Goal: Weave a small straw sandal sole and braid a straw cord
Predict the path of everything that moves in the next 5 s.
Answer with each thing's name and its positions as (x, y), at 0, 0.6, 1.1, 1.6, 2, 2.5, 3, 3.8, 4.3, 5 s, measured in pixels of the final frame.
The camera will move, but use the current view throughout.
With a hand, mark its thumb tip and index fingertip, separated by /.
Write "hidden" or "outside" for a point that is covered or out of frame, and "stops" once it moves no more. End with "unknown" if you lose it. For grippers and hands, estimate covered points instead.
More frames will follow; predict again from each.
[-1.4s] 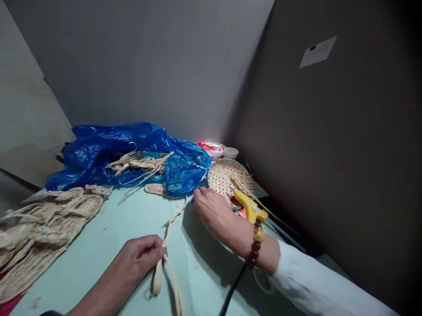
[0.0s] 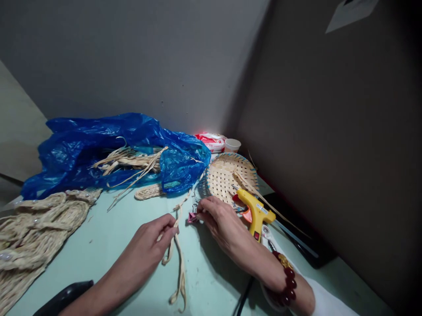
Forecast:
bunch of pale straw strands: (176, 227) (177, 226) (177, 224) (177, 225) (177, 225) (181, 238) (185, 241) (186, 247) (184, 252) (186, 258)
left hand: (178, 225)/(175, 239) (181, 223)/(182, 208) (181, 221)/(182, 203) (182, 221)/(182, 203) (182, 221)/(184, 205) (189, 236)/(189, 230) (191, 244)/(191, 233) (188, 251)/(183, 258) (189, 258)/(185, 262) (198, 259)/(192, 258)
right hand: (199, 212)/(197, 223) (189, 210)/(193, 203) (189, 214)/(190, 210) (189, 208)/(193, 210) (188, 211)/(190, 211) (201, 216)/(198, 205) (188, 252)/(180, 258) (193, 247)/(191, 260) (190, 297)/(179, 290) (187, 260)/(195, 274)

